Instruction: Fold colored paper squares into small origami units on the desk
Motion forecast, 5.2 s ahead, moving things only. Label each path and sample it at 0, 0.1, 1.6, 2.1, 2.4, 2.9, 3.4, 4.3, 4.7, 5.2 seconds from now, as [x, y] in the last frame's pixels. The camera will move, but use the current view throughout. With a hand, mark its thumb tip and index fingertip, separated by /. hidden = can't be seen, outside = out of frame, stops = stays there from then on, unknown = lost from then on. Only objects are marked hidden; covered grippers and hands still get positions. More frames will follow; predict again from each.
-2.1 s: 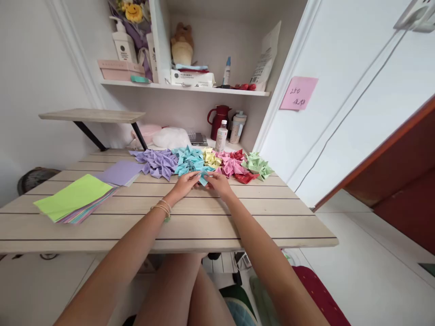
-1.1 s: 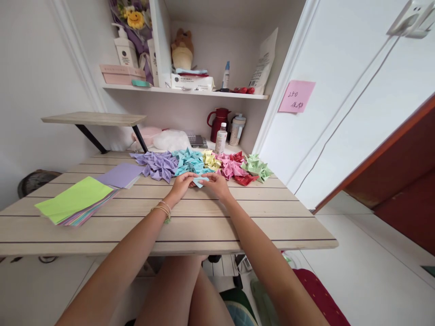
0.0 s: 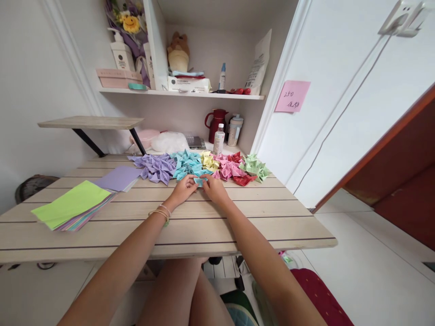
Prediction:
left hand: [200, 184]/[197, 180] [200, 183]/[195, 182] [199, 181]/[200, 186] [197, 179]/[196, 179] [199, 181]/[196, 180] [199, 185]/[197, 181] [196, 186]/[198, 180] [200, 187]/[201, 185] [198, 189]/[202, 185] [200, 199]/[203, 196]
right hand: [204, 182]/[200, 179] [205, 183]/[200, 179] [194, 193]/[197, 183] [199, 180]/[196, 179] [201, 177]/[198, 181] [200, 182]/[200, 182] [199, 187]/[198, 181] [200, 185]/[198, 179] [199, 186]/[198, 181] [189, 191]/[186, 186]

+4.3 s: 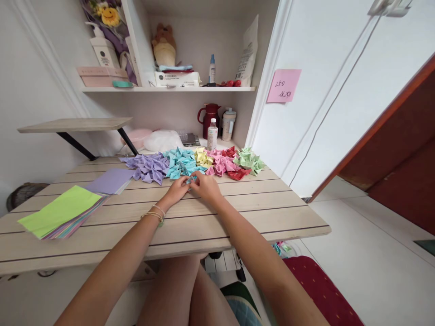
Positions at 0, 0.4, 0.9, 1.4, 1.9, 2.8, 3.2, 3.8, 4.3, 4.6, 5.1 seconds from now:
left hand: [193, 185]/[195, 182] [191, 187]/[196, 183] [194, 197]/[197, 193] [191, 182]/[187, 181] [189, 182]/[187, 180] [193, 182]/[192, 182] stops
right hand: [193, 183]/[191, 177] [192, 184]/[191, 178] [182, 190]/[178, 185] [192, 176]/[195, 172] [189, 178]/[191, 177] [195, 180]/[193, 176] stops

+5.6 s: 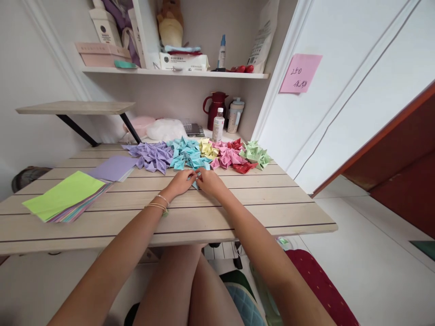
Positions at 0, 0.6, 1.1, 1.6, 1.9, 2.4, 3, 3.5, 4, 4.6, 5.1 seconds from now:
light blue origami paper: [195, 180] [196, 176] [195, 173] [195, 170] [195, 169] [195, 167] [196, 170] [195, 171] stops
left hand: [197, 177]/[197, 181] [198, 173]/[197, 175] [194, 168]/[190, 165] [194, 166]/[192, 168] [194, 168]/[190, 166] [196, 170]/[193, 168] [197, 172]/[197, 167] [196, 172]/[193, 170] [196, 171]/[195, 172] [192, 168]/[191, 169] [193, 167]/[192, 169]
right hand: [199, 179]/[196, 175] [198, 176]/[194, 171] [197, 173]/[195, 169] [198, 171]/[198, 167] [198, 169]/[196, 164] [195, 173]/[192, 168] [202, 172]/[197, 166] [201, 168]/[196, 167] [198, 172]/[196, 172] stops

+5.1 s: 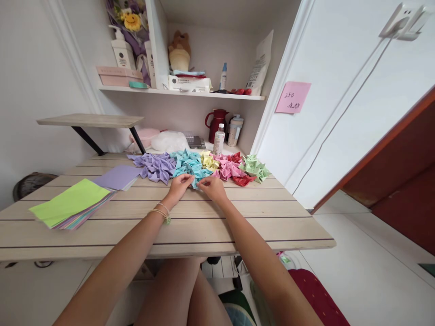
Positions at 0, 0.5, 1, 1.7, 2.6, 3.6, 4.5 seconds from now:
left hand: [196, 179]/[194, 180] [196, 179]/[195, 180] [197, 181]/[197, 186] [201, 189]/[202, 187] [201, 189]/[202, 187] [202, 189]/[202, 189] [199, 186]/[196, 181]
right hand: [198, 184]/[198, 186] [197, 185]/[199, 187] [196, 184]/[198, 186] [200, 190]/[197, 193] [200, 189]/[197, 191] [200, 189]/[197, 189] [205, 175]/[205, 174]

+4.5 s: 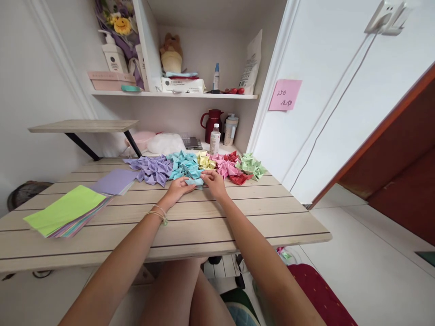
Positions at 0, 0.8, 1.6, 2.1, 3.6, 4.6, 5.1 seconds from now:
lime green paper square: [66, 209] [66, 209] [66, 209] [66, 209] [66, 209] [183, 183] [192, 174]
left hand: [196, 187]/[193, 182] [197, 193]/[196, 186] [199, 196]/[198, 186] [196, 189]/[193, 181] [197, 190]/[192, 182] unknown
right hand: [201, 176]/[201, 175] [200, 189]/[195, 185] [200, 190]/[197, 186] [195, 184]/[196, 180] [117, 199]/[105, 186] [196, 183]/[195, 181] [205, 178]/[206, 178]

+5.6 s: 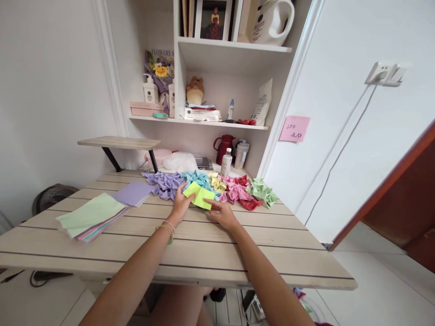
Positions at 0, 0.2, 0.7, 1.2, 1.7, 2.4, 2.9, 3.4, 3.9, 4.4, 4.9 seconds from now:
lime green paper square: [199, 195] [199, 200] [199, 196] [206, 195] [201, 184] [208, 192] [208, 192] [208, 194] [210, 201] stops
left hand: [196, 194]/[188, 184] [199, 197]/[187, 183] [200, 196]/[185, 184] [211, 205]/[210, 205] [204, 195]/[206, 193] [207, 200]/[208, 192] [205, 197]/[206, 195] [204, 198]/[204, 198] [207, 201]/[204, 195] [207, 201]/[205, 202] [205, 200]/[204, 201]
right hand: [209, 213]/[204, 201] [209, 212]/[205, 205] [207, 207]/[212, 208] [214, 200]/[217, 199] [213, 201]/[218, 193] [213, 202]/[213, 198] [216, 199]/[216, 204] [212, 204]/[211, 204] [213, 202]/[212, 195] [215, 200]/[211, 203] [214, 200]/[210, 200]

